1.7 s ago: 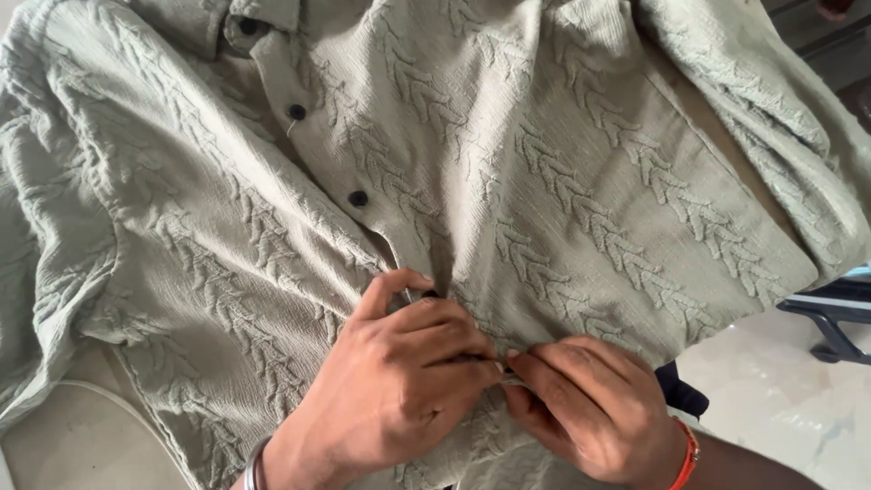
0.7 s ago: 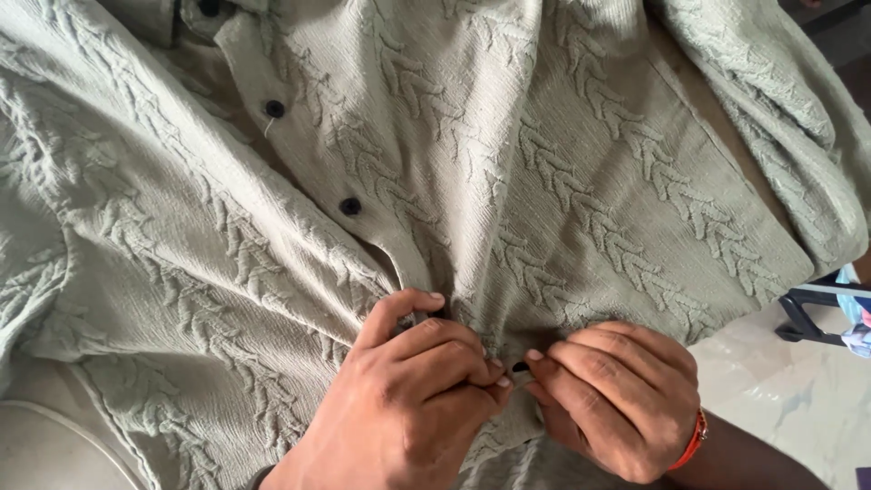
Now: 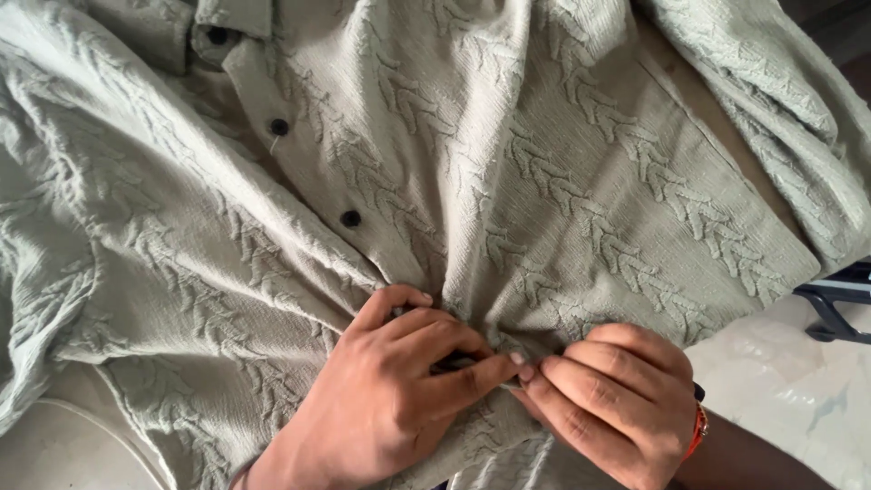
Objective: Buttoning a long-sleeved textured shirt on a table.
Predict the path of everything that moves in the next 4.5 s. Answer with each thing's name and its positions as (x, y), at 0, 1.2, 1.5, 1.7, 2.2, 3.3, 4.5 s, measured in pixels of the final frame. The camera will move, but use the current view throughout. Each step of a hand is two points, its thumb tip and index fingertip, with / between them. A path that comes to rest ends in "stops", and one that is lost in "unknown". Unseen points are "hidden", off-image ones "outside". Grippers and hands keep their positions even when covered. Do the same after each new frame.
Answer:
pale green textured long-sleeved shirt: (408, 245) (420, 246) (419, 249) (420, 254) (395, 292) (433, 273) (367, 292)
left hand: (483, 395)/(511, 359) (500, 398)/(521, 359) (514, 395)/(512, 353) (482, 386)/(464, 348) (373, 373)/(329, 274) (284, 255)/(196, 146) (466, 432)/(454, 420)
right hand: (525, 376)/(535, 368) (535, 385)/(544, 380) (536, 397)/(535, 387) (518, 414)/(536, 413) (557, 441)/(546, 371) (536, 438)/(536, 381) (487, 417)/(493, 395)

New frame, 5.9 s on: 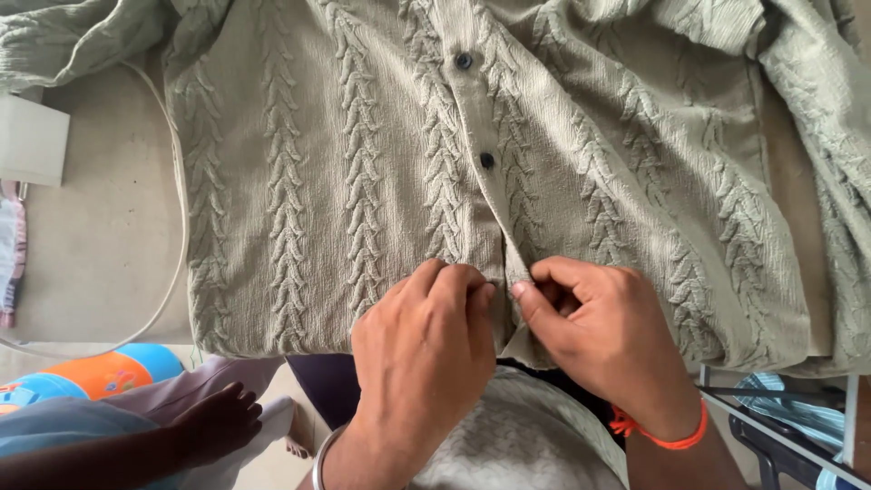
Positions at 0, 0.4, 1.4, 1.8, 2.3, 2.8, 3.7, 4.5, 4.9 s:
left hand: (488, 289)/(471, 296) (485, 277)/(472, 287) (486, 271)/(474, 278) (486, 271)/(478, 273) (485, 265)/(473, 267) (488, 271)/(479, 270) (492, 267)/(484, 272) (499, 275)/(491, 273) (499, 277)/(486, 277)
right hand: (516, 286)/(533, 288) (526, 291)/(535, 292) (521, 290)/(529, 282) (524, 290)/(533, 281) (526, 282)/(536, 271) (522, 284)/(535, 275) (525, 297)/(527, 279) stops

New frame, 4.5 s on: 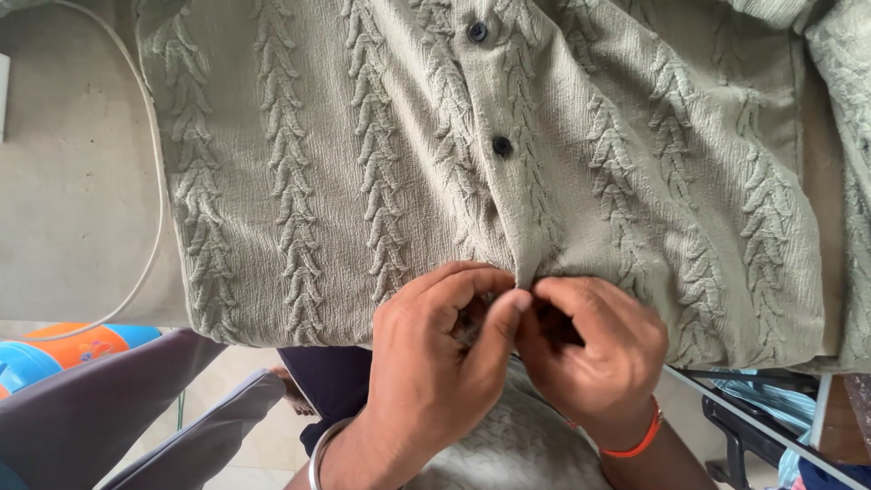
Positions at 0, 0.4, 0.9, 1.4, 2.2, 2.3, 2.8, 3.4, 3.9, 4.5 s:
pale green textured long-sleeved shirt: (494, 118) (494, 121) (494, 128) (492, 138) (482, 136) (482, 135) (478, 138) (471, 133) (476, 146) (477, 141)
left hand: (513, 291)/(504, 285) (513, 290)/(498, 290) (506, 301)/(489, 297) (495, 309)/(478, 280) (493, 319)/(524, 293) (496, 319)/(523, 300) (493, 342)/(527, 313) (503, 319)/(506, 295) (502, 320)/(505, 303) (511, 334)/(525, 285)
right hand: (522, 300)/(540, 283) (527, 308)/(540, 290) (538, 307)/(553, 293) (537, 307)/(548, 301) (535, 323)/(547, 302) (518, 331)/(545, 302) (525, 321)/(538, 297) (529, 314)/(533, 290) (530, 301)/(542, 294) (541, 301)/(545, 299)

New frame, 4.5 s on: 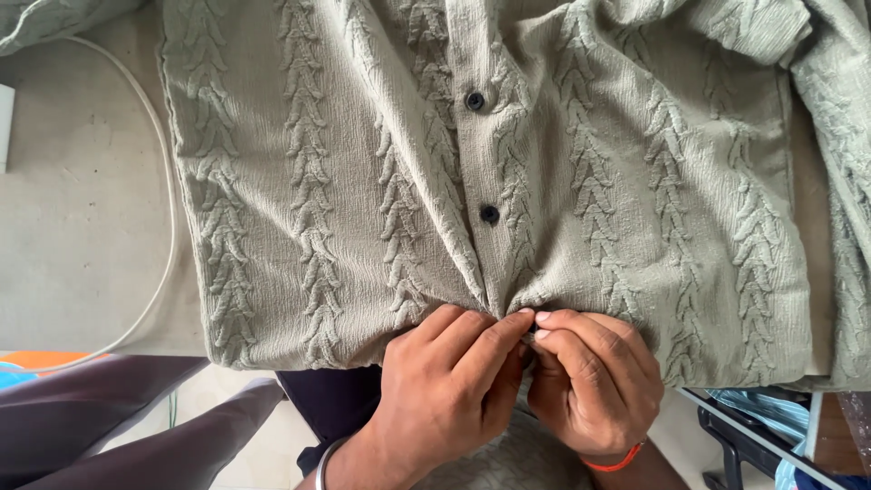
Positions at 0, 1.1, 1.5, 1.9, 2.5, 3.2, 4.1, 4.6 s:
pale green textured long-sleeved shirt: (483, 166) (506, 151) (504, 107) (496, 121) (504, 156) (502, 151) (511, 147) (511, 146)
left hand: (516, 357)/(530, 311) (415, 214)/(385, 116) (391, 98)/outside (392, 160)/(394, 82) (482, 345)/(484, 297) (367, 392)/(356, 366) (507, 312)/(490, 302) (517, 309)/(502, 305)
right hand: (546, 325)/(550, 323) (611, 246)/(652, 154) (610, 111)/(654, 11) (592, 233)/(611, 199) (557, 352)/(562, 338) (530, 309)/(537, 295) (545, 313)/(551, 300) (545, 307)/(547, 292)

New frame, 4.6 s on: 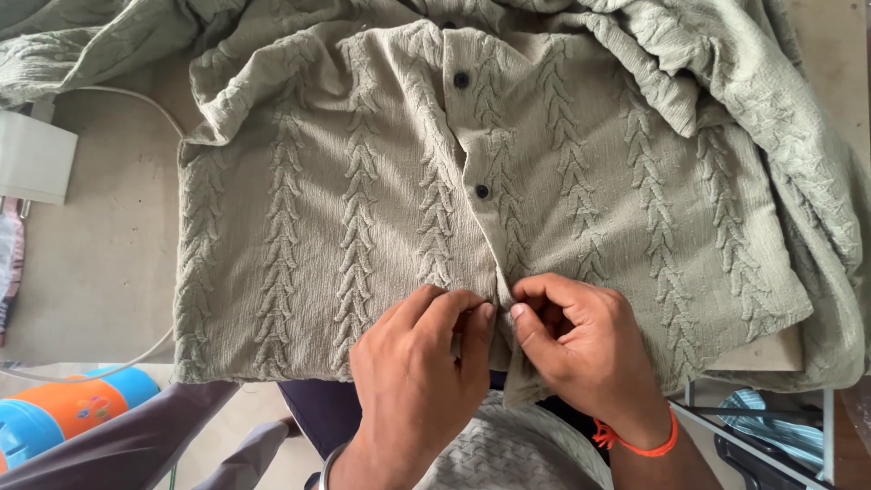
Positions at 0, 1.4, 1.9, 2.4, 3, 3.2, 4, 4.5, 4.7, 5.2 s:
left hand: (485, 305)/(472, 303) (485, 286)/(477, 290) (491, 294)/(488, 298) (485, 294)/(488, 299) (503, 315)/(484, 302) (492, 311)/(477, 303) (479, 290)/(473, 293) (482, 299)/(469, 305) stops
right hand: (515, 309)/(518, 296) (515, 312)/(518, 296) (519, 311)/(524, 292) (514, 312)/(520, 294) (513, 315)/(516, 294) (509, 314)/(511, 295) (586, 333)/(599, 321) (506, 307)/(523, 300) (509, 304)/(524, 300) (514, 299)/(515, 273)

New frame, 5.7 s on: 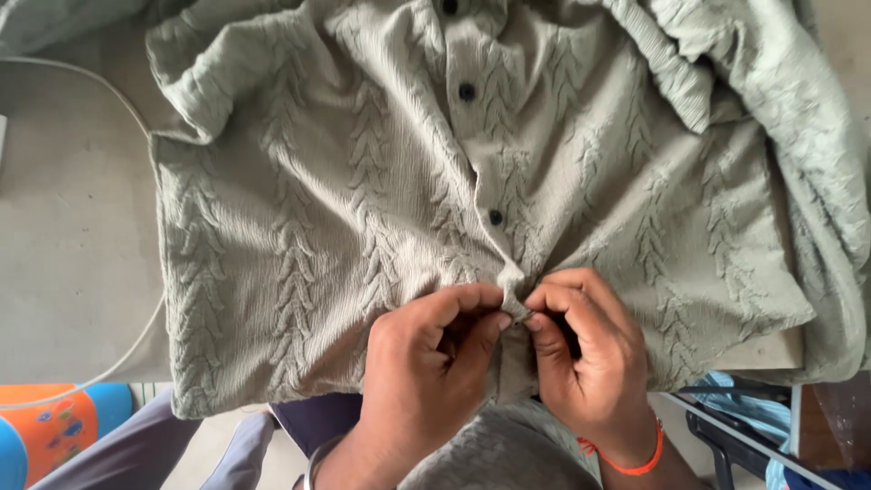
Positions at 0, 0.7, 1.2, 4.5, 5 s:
left hand: (499, 319)/(492, 300) (495, 323)/(494, 299) (501, 337)/(492, 329) unknown
right hand: (530, 307)/(536, 299) (523, 314)/(532, 304) (530, 329)/(546, 321) (508, 347)/(520, 326) (517, 346)/(522, 329)

